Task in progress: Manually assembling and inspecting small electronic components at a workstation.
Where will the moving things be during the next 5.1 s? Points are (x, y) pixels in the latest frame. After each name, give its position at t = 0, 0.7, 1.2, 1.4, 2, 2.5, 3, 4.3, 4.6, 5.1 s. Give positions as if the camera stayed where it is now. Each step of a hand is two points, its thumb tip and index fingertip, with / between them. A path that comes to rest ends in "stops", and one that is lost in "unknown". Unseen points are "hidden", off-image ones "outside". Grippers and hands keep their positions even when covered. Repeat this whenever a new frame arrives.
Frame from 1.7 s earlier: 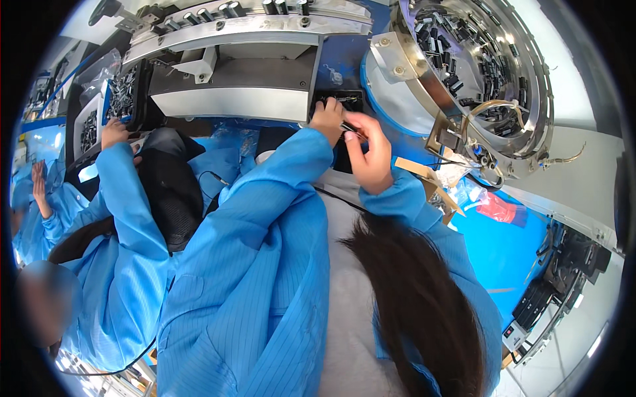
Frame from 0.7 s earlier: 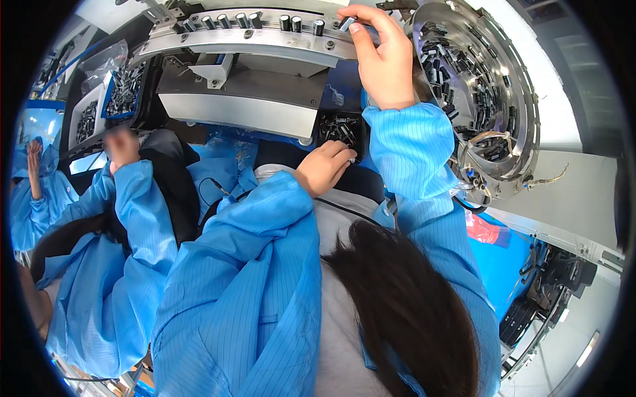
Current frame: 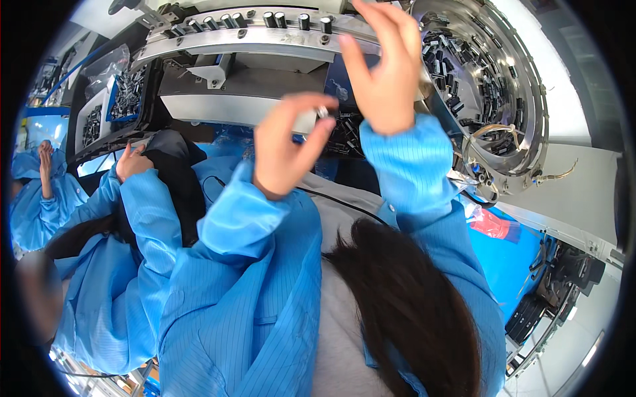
black cylindrical capacitor: (322, 112) (340, 12) (325, 14) (322, 20) (312, 23) (312, 23) (312, 23) hidden hidden hidden
black cylindrical capacitor: hidden hidden (327, 122) (317, 131) (346, 17) (339, 25) (323, 24) hidden hidden hidden
left hand: (327, 120)/(327, 101) (338, 16)/(333, 7) (324, 21)/(319, 8) (315, 16)/(312, 0) (350, 144)/(350, 141) (347, 141)/(346, 138) (353, 143)/(345, 134) (320, 159)/(324, 154) (318, 157)/(323, 152) (346, 153)/(352, 145)
right hand: (346, 35)/(355, 13) (338, 139)/(339, 133) (331, 130)/(331, 120) (318, 135)/(317, 122) (357, 18)/(351, 4) (340, 34)/(343, 15) (370, 156)/(368, 146) (343, 123)/(342, 121) (349, 127)/(343, 120) (347, 153)/(341, 126)

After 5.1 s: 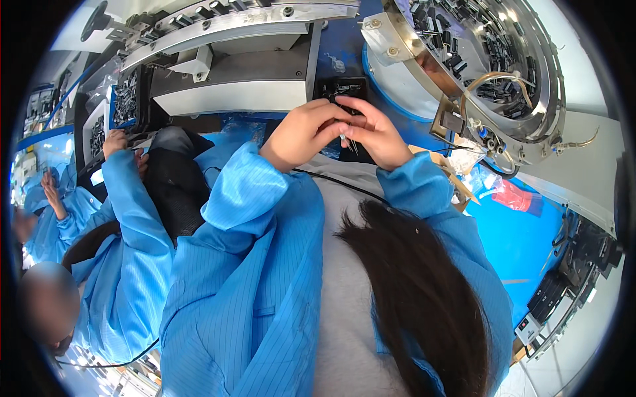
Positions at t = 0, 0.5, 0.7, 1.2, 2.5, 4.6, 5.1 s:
black cylindrical capacitor: (343, 136) (336, 168) (335, 155) hidden hidden hidden hidden
black cylindrical capacitor: hidden hidden hidden (354, 149) (365, 71) hidden hidden
left hand: (342, 128)/(348, 118) (341, 164)/(348, 156) (338, 147)/(338, 139) outside (359, 73)/(372, 56) unknown
right hand: (344, 128)/(336, 100) (344, 156)/(331, 133) (345, 138)/(329, 122) (360, 138)/(346, 129) (399, 126)/(399, 79) (351, 140)/(344, 120) (339, 201)/(335, 191)

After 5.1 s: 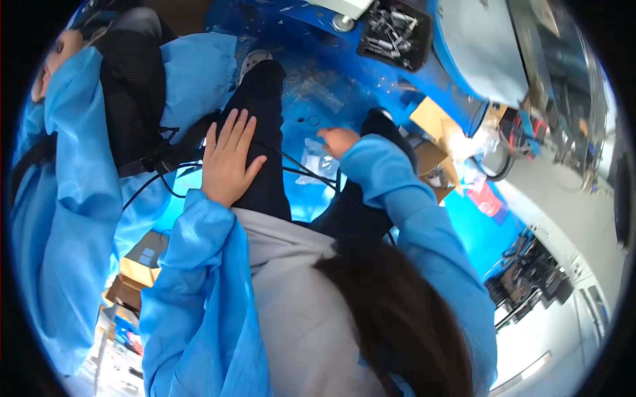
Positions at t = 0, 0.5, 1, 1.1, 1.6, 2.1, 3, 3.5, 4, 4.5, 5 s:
left hand: (257, 156)/(255, 120) (252, 162)/(247, 142) (228, 170)/(228, 150) (233, 167)/(230, 149) (236, 161)/(229, 145) (239, 157)/(230, 138) (238, 169)/(235, 149) (248, 160)/(244, 152) (255, 155)/(248, 145) (267, 95)/(262, 85) (292, 99)/(281, 91)
right hand: (323, 148)/(320, 135) (322, 130)/(320, 118) (331, 137)/(324, 127) (328, 137)/(319, 126) (320, 137)/(308, 127) (318, 131)/(306, 125) (319, 147)/(318, 139) (315, 176)/(318, 167) (311, 160)/(316, 155) (321, 141)/(327, 137) (352, 100)/(344, 100)

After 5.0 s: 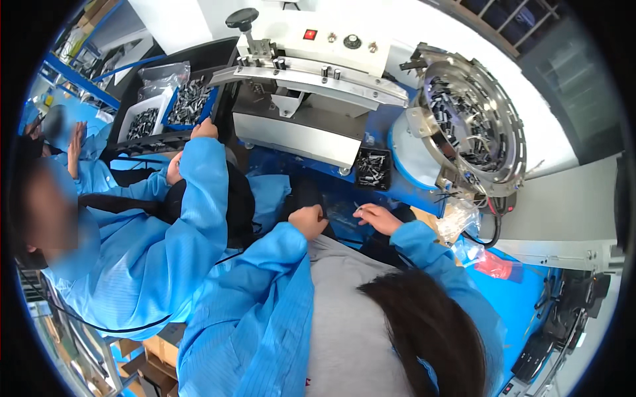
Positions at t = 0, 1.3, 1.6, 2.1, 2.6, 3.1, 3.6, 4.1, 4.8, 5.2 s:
black cylindrical capacitor: (359, 208) (203, 260) (187, 273) (207, 254) (208, 199) (243, 139) (299, 96) (328, 77) hidden hidden
left hand: (325, 218)/(318, 214) (304, 233)/(313, 222) (286, 230)/(301, 224) (299, 226)/(310, 237) (267, 220)/(275, 228) (266, 194)/(279, 196) (328, 90)/(329, 81) (335, 72)/(340, 65) (331, 77)/(336, 58) (342, 173)/(326, 162)
right hand: (358, 215)/(355, 216) (314, 260)/(310, 228) (300, 279)/(291, 240) (351, 231)/(350, 222) (393, 186)/(394, 195) (386, 193)/(384, 200) (374, 174)/(378, 166) (370, 172)/(370, 163) (365, 170)/(367, 147) (346, 160)/(344, 138)

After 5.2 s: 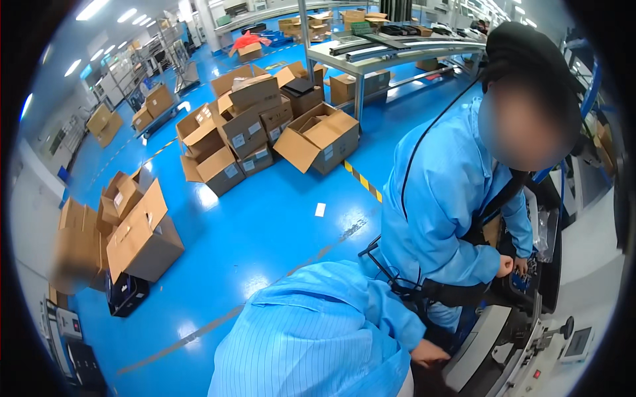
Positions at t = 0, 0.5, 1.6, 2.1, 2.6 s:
left hand: (435, 378)/(446, 367) (423, 369)/(433, 367) (398, 316)/(402, 309) (419, 344)/(434, 337) (462, 385)/(469, 373)
right hand: (425, 378)/(441, 381) (439, 368)/(457, 348) (395, 383)/(399, 322) (369, 381)/(394, 346) (415, 379)/(438, 371)

